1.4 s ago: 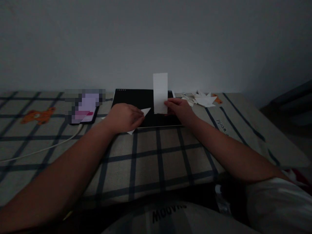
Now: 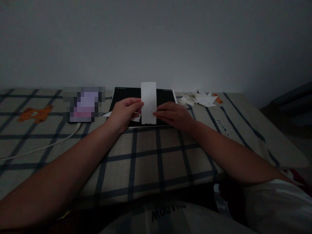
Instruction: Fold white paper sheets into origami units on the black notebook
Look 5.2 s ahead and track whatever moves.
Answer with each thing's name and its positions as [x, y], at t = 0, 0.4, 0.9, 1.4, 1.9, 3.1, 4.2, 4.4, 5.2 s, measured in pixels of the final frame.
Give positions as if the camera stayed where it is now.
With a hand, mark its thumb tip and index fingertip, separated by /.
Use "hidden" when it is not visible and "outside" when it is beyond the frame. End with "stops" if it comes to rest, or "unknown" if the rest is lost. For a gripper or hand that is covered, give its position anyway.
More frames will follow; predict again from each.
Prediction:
narrow white paper strip: [149, 103] [146, 109] [154, 109] [153, 110] [155, 113] [155, 110] [155, 108] [153, 105] [153, 105]
left hand: [145, 104]/[142, 104] [145, 103]/[144, 104] [150, 109]/[149, 116] [152, 113]/[151, 116] [152, 111]/[151, 112] [147, 109]/[147, 110] [146, 107]/[146, 108] [143, 105]/[143, 106] [144, 107]/[143, 108]
right hand: [158, 117]/[151, 116] [157, 121]/[154, 122] [159, 107]/[160, 109] [157, 107]/[161, 110] [157, 109]/[158, 111] [156, 106]/[155, 106] [156, 107]/[159, 108] [155, 112]/[156, 108] [156, 107]/[159, 108]

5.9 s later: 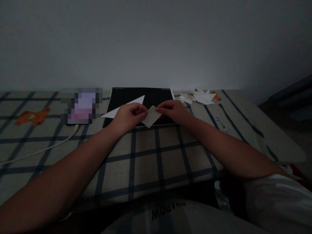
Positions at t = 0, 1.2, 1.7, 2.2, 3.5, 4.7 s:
narrow white paper strip: [151, 116] [146, 117] [151, 114] [146, 109] [154, 110] [154, 118]
left hand: [147, 114]/[147, 114] [145, 107]/[143, 109] [145, 107]/[144, 109] [141, 104]/[139, 106] [153, 112]/[151, 109] [152, 118]/[151, 118]
right hand: [154, 110]/[155, 112] [155, 108]/[156, 108] [156, 108]/[155, 105] [153, 120]/[152, 118] [154, 107]/[156, 107] [151, 113]/[153, 113]

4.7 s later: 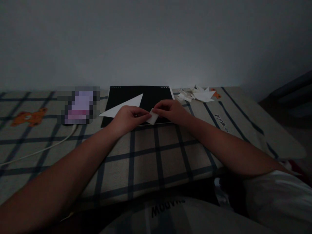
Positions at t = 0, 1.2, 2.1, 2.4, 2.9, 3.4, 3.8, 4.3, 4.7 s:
narrow white paper strip: [153, 117] [150, 110] [150, 109] [150, 109] [149, 108] [152, 111] [150, 111] [149, 109] [150, 115]
left hand: [150, 116]/[150, 117] [147, 110]/[147, 112] [147, 108]/[146, 111] [147, 108]/[146, 110] [147, 108]/[146, 109] [148, 109]/[149, 107] [153, 111]/[150, 111] [154, 112]/[148, 113] [151, 110]/[150, 111]
right hand: [150, 111]/[152, 112] [148, 112]/[153, 113] [148, 112]/[153, 112] [149, 113]/[155, 112] [151, 111]/[152, 109] [154, 109]/[151, 107] [154, 109]/[148, 106] [150, 110]/[150, 113] [151, 112]/[150, 116]

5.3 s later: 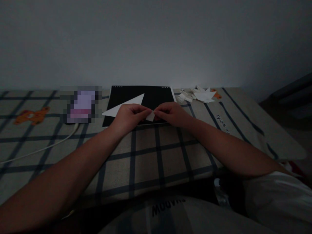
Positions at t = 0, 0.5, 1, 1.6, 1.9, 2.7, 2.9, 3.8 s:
narrow white paper strip: [151, 116] [152, 114] [153, 112] [152, 113] [152, 113] [156, 105] [171, 100] hidden
square white paper sheet: [127, 107] [127, 107] [127, 107] [127, 107] [127, 107] [127, 107] [127, 107] [138, 110]
left hand: [151, 111]/[150, 113] [153, 112]/[151, 115] [152, 113]/[152, 113] [149, 109]/[151, 108] [149, 110]/[151, 105] [147, 110]/[148, 107] [146, 113]/[148, 110] [153, 125]/[155, 113]
right hand: [153, 113]/[152, 118] [153, 112]/[154, 115] [153, 110]/[155, 110] [155, 111]/[158, 112] [156, 113]/[155, 112] [160, 107]/[159, 109] [174, 101]/[173, 103] [162, 111]/[156, 108]

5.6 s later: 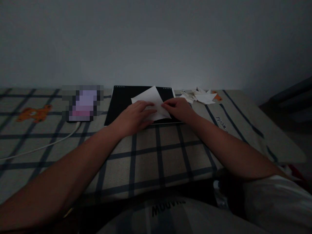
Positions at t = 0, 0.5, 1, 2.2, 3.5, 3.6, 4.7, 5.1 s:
square white paper sheet: [151, 104] [150, 105] [148, 108] [148, 109] [152, 113] stops
left hand: [151, 121]/[157, 113] [153, 127]/[156, 113] [153, 123]/[155, 113] [152, 124]/[151, 108] [147, 110]/[148, 106] [147, 110]/[148, 105] [155, 127]/[161, 124] [154, 126]/[160, 120]
right hand: [162, 105]/[159, 107] [165, 109]/[162, 98] [158, 116]/[150, 112] [158, 126]/[151, 113] [159, 110]/[156, 107] [159, 110]/[156, 107] [159, 111]/[156, 107] [159, 110]/[156, 104]

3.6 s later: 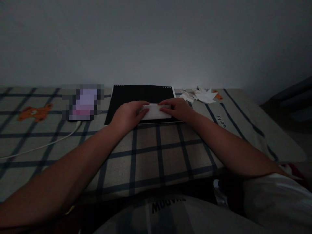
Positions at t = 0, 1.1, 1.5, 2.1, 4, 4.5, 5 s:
left hand: [147, 109]/[148, 104] [156, 126]/[161, 123] [154, 125]/[161, 119] [154, 125]/[160, 121] [154, 101]/[147, 105] [150, 101]/[145, 102] [151, 102]/[147, 103]
right hand: [159, 109]/[156, 106] [159, 110]/[157, 106] [160, 109]/[157, 103] [158, 112]/[155, 103] [153, 105]/[158, 109] stops

